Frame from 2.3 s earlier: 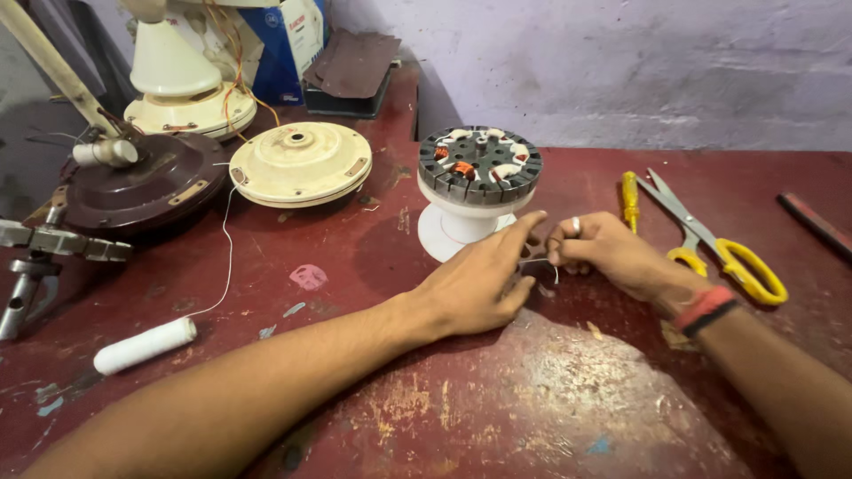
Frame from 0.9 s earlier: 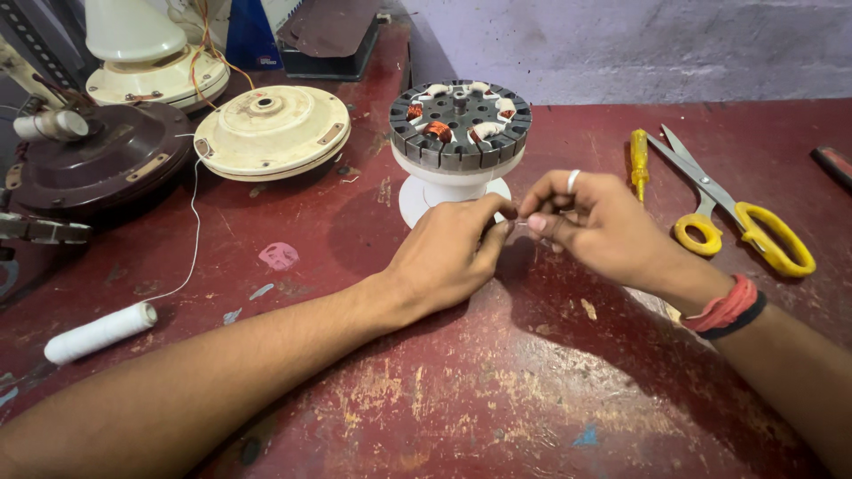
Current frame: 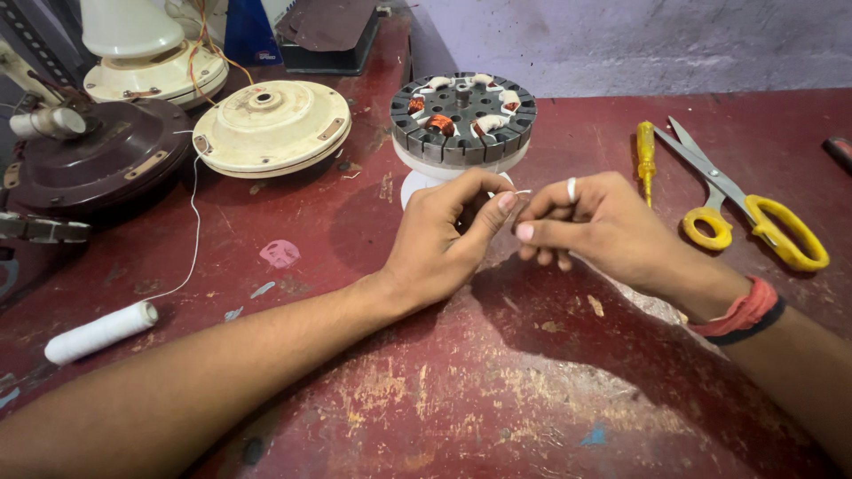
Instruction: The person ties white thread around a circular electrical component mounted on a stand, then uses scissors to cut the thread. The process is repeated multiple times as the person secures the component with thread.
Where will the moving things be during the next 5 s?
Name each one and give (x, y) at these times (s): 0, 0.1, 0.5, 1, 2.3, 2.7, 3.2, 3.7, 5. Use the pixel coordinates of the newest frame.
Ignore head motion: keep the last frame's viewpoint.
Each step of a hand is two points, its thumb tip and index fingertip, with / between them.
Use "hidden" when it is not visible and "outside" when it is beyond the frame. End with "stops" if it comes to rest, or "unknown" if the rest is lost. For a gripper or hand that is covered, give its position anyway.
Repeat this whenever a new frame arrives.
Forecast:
short length of white thread: (518, 193) (513, 186) (511, 192) (526, 210) (528, 219) (520, 219) (527, 229) (513, 223) (528, 229)
left hand: (511, 198)/(509, 194) (504, 195)/(503, 194) (501, 196)/(496, 198) (524, 218)/(526, 202) (517, 223)/(524, 228) (514, 226)/(511, 234) (520, 238)/(519, 244) (506, 209)/(526, 216) (522, 235)/(523, 242)
right hand: (527, 233)/(522, 237) (538, 217)/(529, 219) (554, 210)/(543, 200) (552, 197)/(543, 200) (550, 203)/(544, 206) (551, 209)/(548, 207) (541, 202)/(535, 203) (560, 198)/(555, 200) (540, 202)/(536, 204)

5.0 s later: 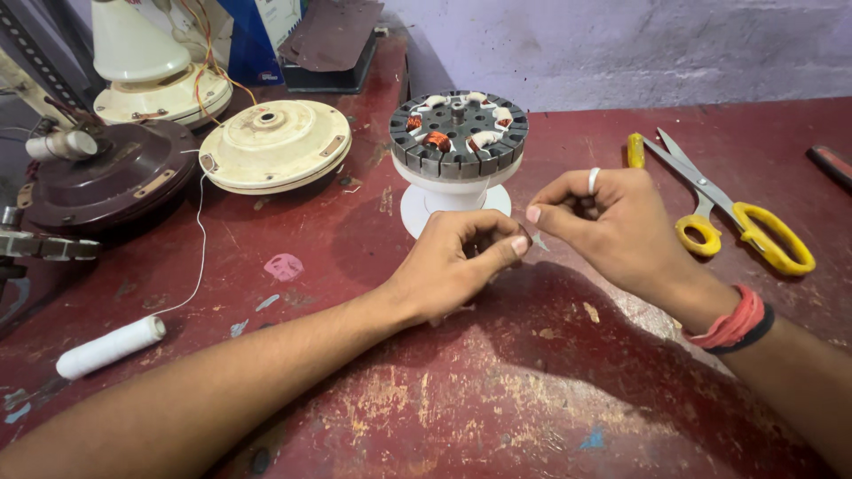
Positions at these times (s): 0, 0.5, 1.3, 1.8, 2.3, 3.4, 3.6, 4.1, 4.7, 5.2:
short length of white thread: (524, 239) (527, 253) (520, 225) (526, 234) (516, 225) (518, 238) (504, 224) (517, 243) (510, 230) (502, 233)
left hand: (520, 245)/(520, 252) (511, 249)/(516, 219) (512, 237)/(518, 235) (516, 240)/(523, 196) (511, 229)/(512, 225) (511, 242)/(505, 245) (500, 225)/(496, 233) (508, 237)/(514, 248) (501, 233)/(494, 250) (496, 229)/(494, 242)
right hand: (536, 213)/(532, 215) (545, 200)/(544, 206) (557, 190)/(553, 200) (570, 182)/(568, 192) (562, 185)/(562, 193) (552, 200)/(549, 200) (548, 237)/(548, 242) (549, 194)/(545, 197) (554, 214)/(549, 217) (541, 249)/(537, 255)

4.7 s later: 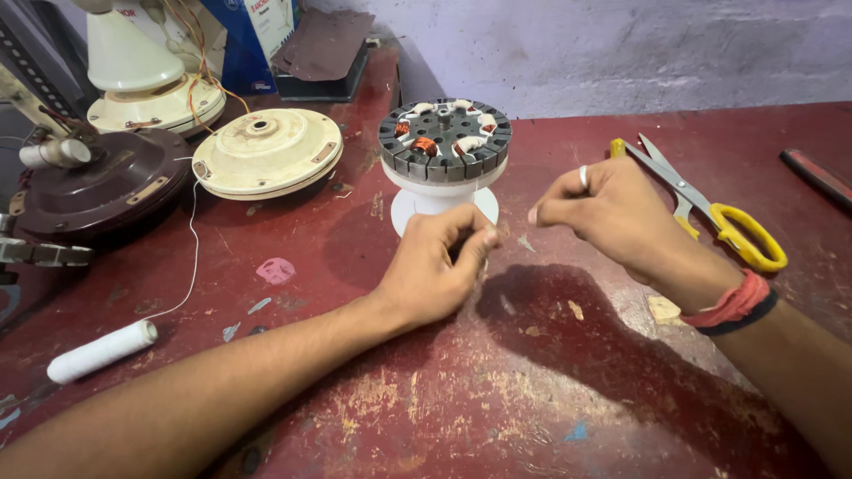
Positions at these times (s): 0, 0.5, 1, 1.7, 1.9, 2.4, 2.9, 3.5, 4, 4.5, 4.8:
short length of white thread: (499, 233) (492, 236) (504, 232) (509, 244) (504, 229) (498, 221) (504, 220) (499, 224) (494, 227) (508, 221) (516, 222)
left hand: (491, 235)/(485, 253) (486, 233)/(484, 245) (498, 232)/(502, 242) (505, 247)/(502, 253) (498, 234)/(494, 243) (494, 222)/(489, 232) (496, 229)/(496, 221) (490, 230)/(486, 236) (487, 221)/(485, 228) (500, 232)/(504, 220) (508, 233)/(509, 234)
right hand: (543, 217)/(538, 220) (530, 251)/(527, 257) (563, 195)/(561, 205) (534, 200)/(531, 201) (540, 220)/(539, 228) (523, 223)/(513, 189) (520, 219)/(519, 208) (520, 226)/(517, 214) (503, 235)/(494, 242) (520, 207)/(514, 213) (524, 201)/(510, 195)

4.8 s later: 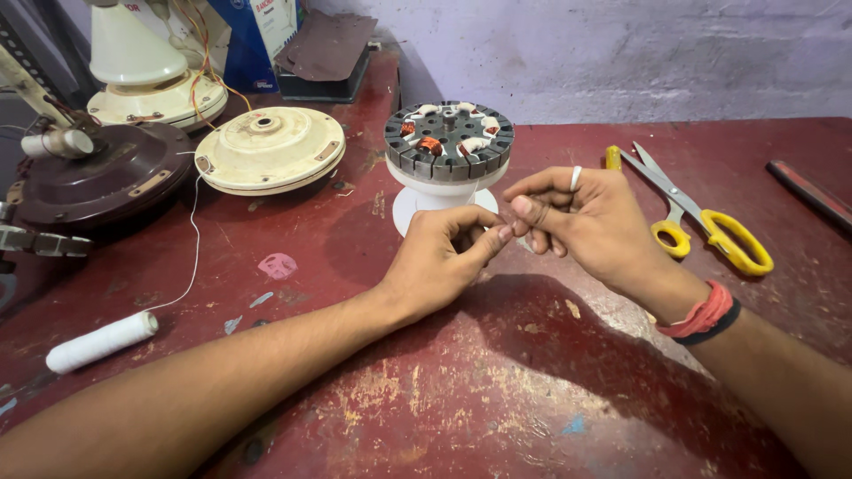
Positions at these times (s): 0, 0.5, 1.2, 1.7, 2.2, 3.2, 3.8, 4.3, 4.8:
short length of white thread: (513, 225) (516, 232) (511, 223) (508, 224) (516, 226) (505, 226) (497, 223) (508, 187) (508, 209)
left hand: (506, 236)/(506, 237) (512, 237)/(512, 243) (505, 234)/(510, 231) (497, 239)/(483, 258) (502, 234)/(481, 271) (500, 233)/(509, 227) (489, 225)/(493, 215) (482, 233)/(479, 210) (496, 224)/(465, 268)
right hand: (521, 205)/(507, 198) (547, 183)/(544, 166) (525, 209)/(516, 208) (533, 189)/(529, 193) (539, 187)/(542, 192) (524, 198)/(522, 201) (524, 240)/(516, 232) (546, 194)/(534, 188) (543, 196)/(531, 192)

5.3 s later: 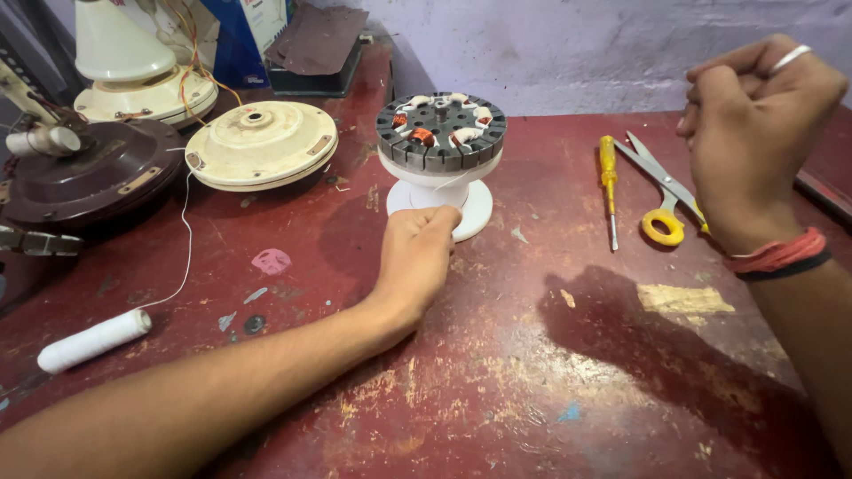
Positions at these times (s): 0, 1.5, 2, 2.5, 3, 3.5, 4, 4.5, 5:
yellow-handled scissors: (682, 196) (682, 196) (682, 196) (679, 192) (684, 193) (661, 80) (537, 116) (507, 155) (494, 165)
short length of white thread: (449, 188) (495, 181) (499, 209) (501, 185) (497, 166) (493, 83) (443, 93) (442, 102) (439, 118)
left hand: (453, 213)/(446, 251) (463, 203)/(449, 201) (495, 215)/(506, 201) (489, 190)/(495, 193) (487, 174)/(492, 171) (479, 80)/(488, 95) (421, 56)/(439, 67) (431, 65)/(446, 83) (432, 72)/(440, 98)
right hand: (705, 71)/(677, 82) (544, 183)/(538, 174) (514, 216)/(506, 201) (671, 216)/(675, 188) (675, 227)/(692, 195) (700, 76)/(656, 82) (577, 141)/(530, 140) (542, 180)/(500, 183) (521, 197)/(492, 185)

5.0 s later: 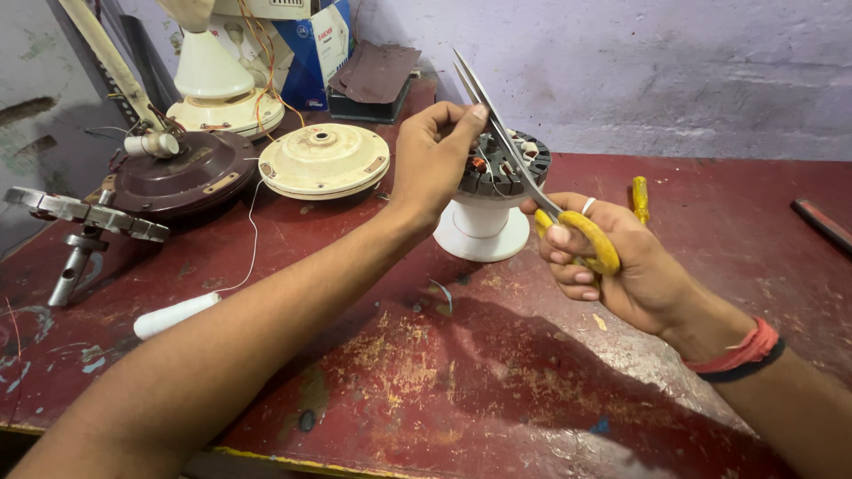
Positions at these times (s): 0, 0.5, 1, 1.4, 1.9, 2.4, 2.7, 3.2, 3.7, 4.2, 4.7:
yellow-handled scissors: (535, 194) (533, 186) (531, 186) (526, 186) (528, 185) (537, 185) (534, 190) (542, 184) (545, 186) (528, 207) (526, 212)
short length of white thread: (482, 149) (477, 154) (485, 165) (485, 167) (480, 172) (492, 176) (491, 181) (509, 133) (509, 127) (495, 194) hidden
left hand: (480, 109)/(484, 131) (473, 107)/(472, 90) (481, 100)/(483, 111) (478, 104)/(478, 116) (471, 110)/(481, 105) (488, 114)/(477, 143) (490, 121)/(479, 151) (508, 140)/(501, 170) (494, 127)/(480, 156) (491, 137)/(487, 171) (472, 133)/(487, 167)
right hand: (556, 226)/(527, 213) (580, 217)/(524, 213) (604, 214)/(517, 219) (601, 217)/(514, 223) (612, 215)/(520, 222) (643, 214)/(521, 226) (632, 224)/(523, 232) (614, 237)/(527, 229) (616, 226)/(530, 230) (563, 256)/(522, 252) (507, 336)/(528, 241)

